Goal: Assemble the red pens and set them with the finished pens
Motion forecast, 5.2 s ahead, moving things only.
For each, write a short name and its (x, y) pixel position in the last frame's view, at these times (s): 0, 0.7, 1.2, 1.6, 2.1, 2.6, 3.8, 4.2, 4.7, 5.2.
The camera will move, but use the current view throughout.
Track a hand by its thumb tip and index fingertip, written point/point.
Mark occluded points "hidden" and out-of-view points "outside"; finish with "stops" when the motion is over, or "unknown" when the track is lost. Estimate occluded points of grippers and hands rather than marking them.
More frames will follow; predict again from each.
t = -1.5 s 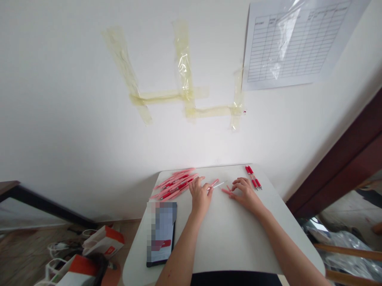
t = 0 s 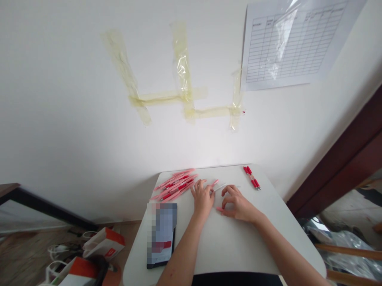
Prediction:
translucent red pen barrel: (222, 211) (236, 185) (236, 184) (235, 181) (232, 179) (239, 176) (235, 179) (229, 185) stops
thin white pen refill: (218, 189) (218, 192) (224, 199) (222, 197) (225, 192) hidden (221, 196) stops
left hand: (212, 192)/(213, 191) (208, 191)/(212, 187) (215, 195)/(221, 195) (216, 193)/(217, 190) (221, 194)/(221, 189) (240, 208)/(239, 205) (215, 194)/(215, 194) (214, 194)/(217, 193) (213, 192)/(212, 191) (215, 192)/(217, 193)
right hand: (221, 212)/(224, 211) (237, 185)/(237, 186) (236, 184)/(237, 185) (237, 181)/(237, 183) (232, 179)/(233, 181) (240, 177)/(239, 177) (236, 180)/(236, 181) (230, 185)/(229, 184) (231, 187)/(232, 186) (229, 188)/(232, 191)

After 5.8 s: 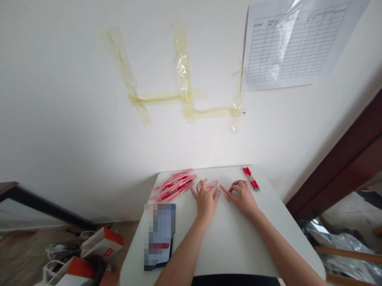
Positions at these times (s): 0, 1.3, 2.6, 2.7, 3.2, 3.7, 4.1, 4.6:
left hand: (217, 194)/(217, 190) (208, 190)/(208, 189) (208, 190)/(208, 188) (214, 192)/(214, 192) (219, 194)/(217, 194) (215, 193)/(217, 194) (215, 193)/(218, 194) (219, 194)/(222, 194)
right hand: (226, 191)/(229, 194) (232, 188)/(233, 190) (234, 187)/(234, 190) (234, 187)/(234, 189) (233, 187)/(234, 190) (233, 187)/(234, 190) (231, 190)/(229, 188) (227, 194)/(224, 193)

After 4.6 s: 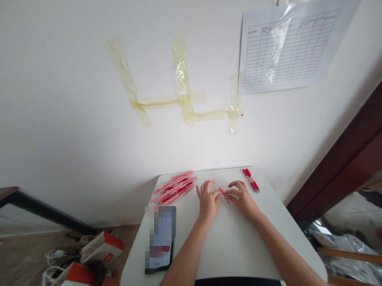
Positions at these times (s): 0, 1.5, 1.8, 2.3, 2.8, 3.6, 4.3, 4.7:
thin white pen refill: (223, 199) (216, 191) (220, 191) (219, 191) (219, 193) (222, 194) (228, 186) (229, 184)
left hand: (220, 195)/(222, 195) (207, 193)/(211, 192) (208, 193)/(212, 193) (210, 193)/(213, 193) (213, 193)/(216, 194) (218, 195)/(220, 195) (221, 195)/(219, 194) (224, 198)/(224, 197)
right hand: (227, 195)/(224, 194) (232, 191)/(230, 192) (232, 190)/(231, 191) (231, 191)/(229, 191) (230, 193)/(228, 192) (229, 195)/(225, 193) (234, 189)/(235, 191) (236, 188)/(236, 190)

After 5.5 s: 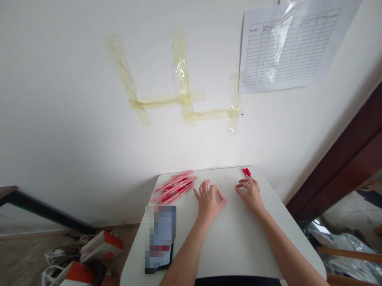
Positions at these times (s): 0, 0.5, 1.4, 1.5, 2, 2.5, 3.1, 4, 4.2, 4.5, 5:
translucent red pen barrel: (220, 195) (224, 195) (225, 195) (224, 195) (223, 192) (223, 193) (227, 197) (226, 186) (224, 184) (223, 182) (217, 193)
thin white pen refill: (229, 184) (230, 184) (229, 184) (228, 185) (228, 188) (235, 179) (231, 180) (242, 176) (242, 175) (238, 175) (237, 176)
left hand: (223, 201)/(217, 189) (220, 198)/(220, 199) (224, 196)/(223, 196) (223, 195)/(223, 196) (219, 194)/(221, 193) (222, 194)/(221, 194) (227, 196)/(224, 198) (224, 188)/(223, 187) (223, 185)/(221, 185) (220, 185)/(219, 183) (215, 195)/(217, 192)
right hand: (236, 187)/(236, 189) (237, 187)/(237, 188) (236, 187)/(235, 189) (235, 187)/(235, 189) (234, 190)/(231, 191) (238, 186)/(236, 186) (236, 187)/(234, 185) (241, 184)/(242, 184) (241, 184)/(241, 183) (239, 185)/(238, 180) (238, 186)/(237, 179)

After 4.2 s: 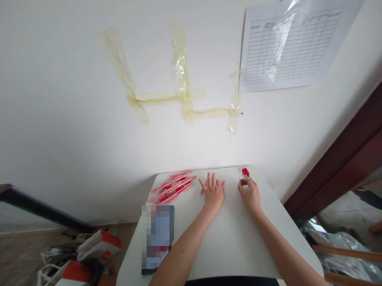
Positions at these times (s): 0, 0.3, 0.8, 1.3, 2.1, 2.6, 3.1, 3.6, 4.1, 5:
translucent red pen barrel: (223, 184) (222, 181) (216, 192) (216, 197) (221, 200) hidden hidden hidden (222, 194) (217, 194)
thin white pen refill: (241, 175) (237, 175) (236, 175) (236, 175) (234, 176) (244, 177) (243, 177) (243, 177) (240, 177) (226, 195)
left hand: (222, 185)/(220, 184) (219, 184)/(218, 183) (213, 194)/(216, 192) (218, 210)/(219, 210) (219, 198)/(218, 197) (230, 193)/(231, 191) (220, 182)/(221, 180) (217, 180)/(219, 179) (220, 194)/(221, 193) (211, 199)/(214, 198)
right hand: (240, 184)/(240, 183) (238, 185)/(237, 180) (237, 185)/(236, 178) (238, 185)/(236, 178) (236, 186)/(234, 183) (239, 185)/(240, 184) (239, 184)/(240, 184) (239, 184)/(240, 184) (235, 185)/(238, 180) (231, 189)/(230, 184)

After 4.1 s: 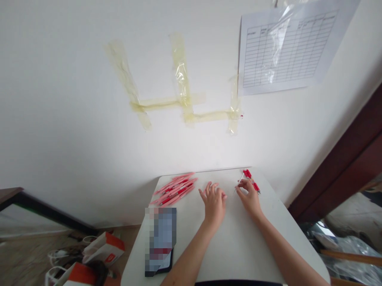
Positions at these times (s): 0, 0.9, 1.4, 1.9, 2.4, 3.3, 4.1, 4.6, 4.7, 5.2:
translucent red pen barrel: (224, 196) (218, 197) stops
thin white pen refill: (242, 180) (227, 198) (228, 203) (225, 197) (225, 196) (223, 198) (227, 193) stops
left hand: (221, 197)/(223, 196) (213, 202)/(216, 201) (212, 202)/(215, 201) (212, 200)/(214, 200) (213, 200)/(215, 200) (212, 200)/(216, 201) (217, 201)/(216, 199) (212, 199)/(213, 198) stops
right hand: (237, 187)/(239, 182) (232, 191)/(231, 186) (233, 197)/(230, 200) (234, 193)/(231, 195) (233, 193)/(231, 195) (231, 195)/(228, 197) (236, 190)/(233, 191) stops

